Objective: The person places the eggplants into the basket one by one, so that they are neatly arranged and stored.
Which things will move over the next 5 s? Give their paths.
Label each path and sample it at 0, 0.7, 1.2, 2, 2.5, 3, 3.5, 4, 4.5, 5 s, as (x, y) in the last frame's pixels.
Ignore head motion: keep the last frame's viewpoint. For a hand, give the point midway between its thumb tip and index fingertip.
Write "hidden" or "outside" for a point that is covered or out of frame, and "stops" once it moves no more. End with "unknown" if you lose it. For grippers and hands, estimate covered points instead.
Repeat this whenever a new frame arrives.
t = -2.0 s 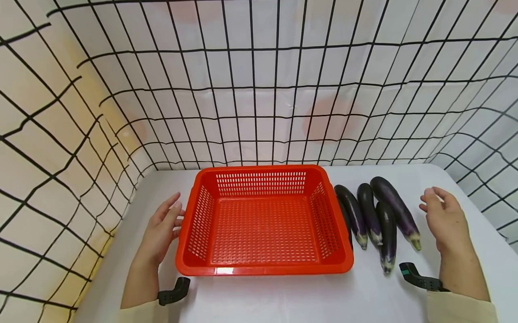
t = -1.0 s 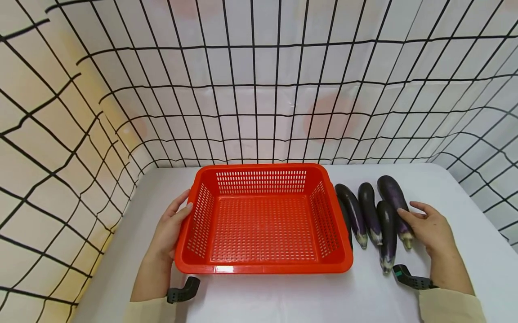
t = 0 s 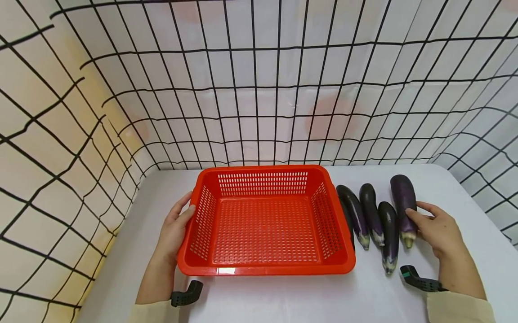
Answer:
large purple eggplant: (405, 207) (396, 194) (368, 189) (314, 181) (283, 180) (255, 188) (232, 207) (222, 214) (217, 220) (219, 222)
right hand: (415, 206) (406, 190) unknown

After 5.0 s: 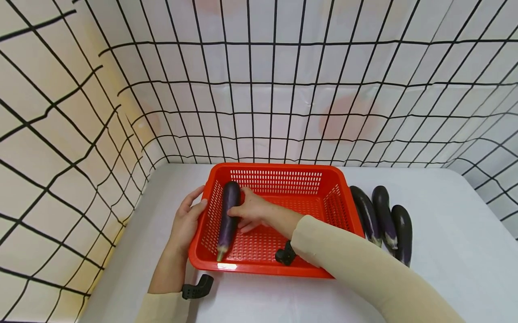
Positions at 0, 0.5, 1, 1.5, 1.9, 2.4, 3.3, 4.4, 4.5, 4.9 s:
right hand: (237, 200) (241, 197) (252, 185) (294, 178) (335, 176) (402, 188) (407, 214) (414, 216) stops

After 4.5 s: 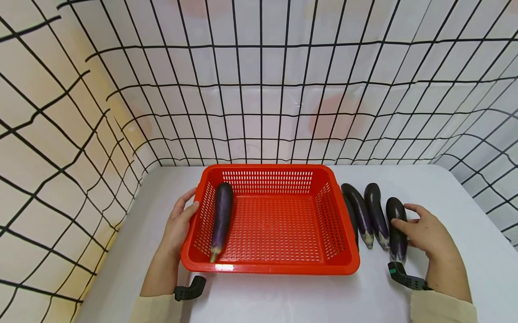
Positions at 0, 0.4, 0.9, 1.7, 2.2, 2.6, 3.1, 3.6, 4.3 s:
small dark eggplant: (397, 231) (399, 230) (400, 230) (386, 211) (360, 202) (335, 195) (316, 197) (308, 201) (284, 204)
right hand: (403, 211) (405, 210) (405, 210) (393, 189) (366, 179) (340, 170) (317, 172) (309, 176) (282, 183)

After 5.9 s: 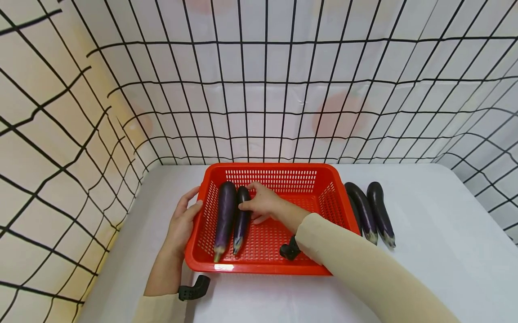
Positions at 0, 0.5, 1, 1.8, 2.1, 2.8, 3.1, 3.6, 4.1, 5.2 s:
slender curved dark eggplant: (380, 213) (380, 213) (380, 213) (380, 213) (380, 213) (380, 213) (380, 213) (394, 214) (393, 216) (402, 207)
right hand: (246, 197) (248, 197) (251, 188) (302, 170) (337, 164) (404, 188) (402, 195) (387, 200) (384, 203) (394, 192)

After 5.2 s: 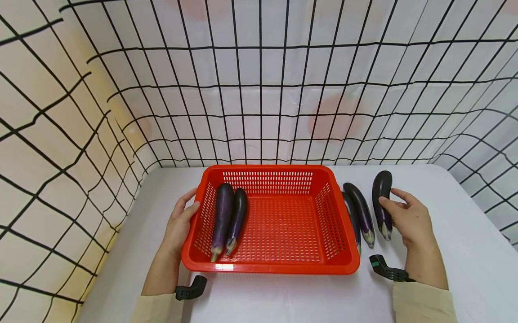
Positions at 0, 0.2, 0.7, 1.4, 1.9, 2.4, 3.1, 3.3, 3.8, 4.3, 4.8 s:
slender curved dark eggplant: (381, 204) (380, 199) (368, 193) (356, 184) (320, 170) (287, 171) (260, 188) (257, 195) (258, 208) (257, 213) (256, 215)
right hand: (388, 192) (387, 187) (377, 181) (366, 167) (329, 151) (295, 154) (266, 171) (262, 178) (261, 193) (261, 198) (260, 200)

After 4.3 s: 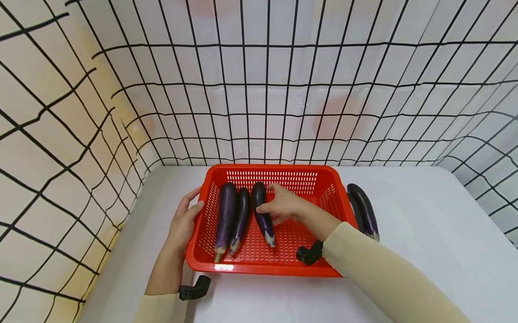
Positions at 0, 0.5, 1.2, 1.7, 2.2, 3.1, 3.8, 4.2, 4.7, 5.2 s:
right hand: (265, 198) (263, 200) (264, 202) (265, 199) (268, 195) (292, 164) (372, 167) (388, 181) (378, 197) (372, 199)

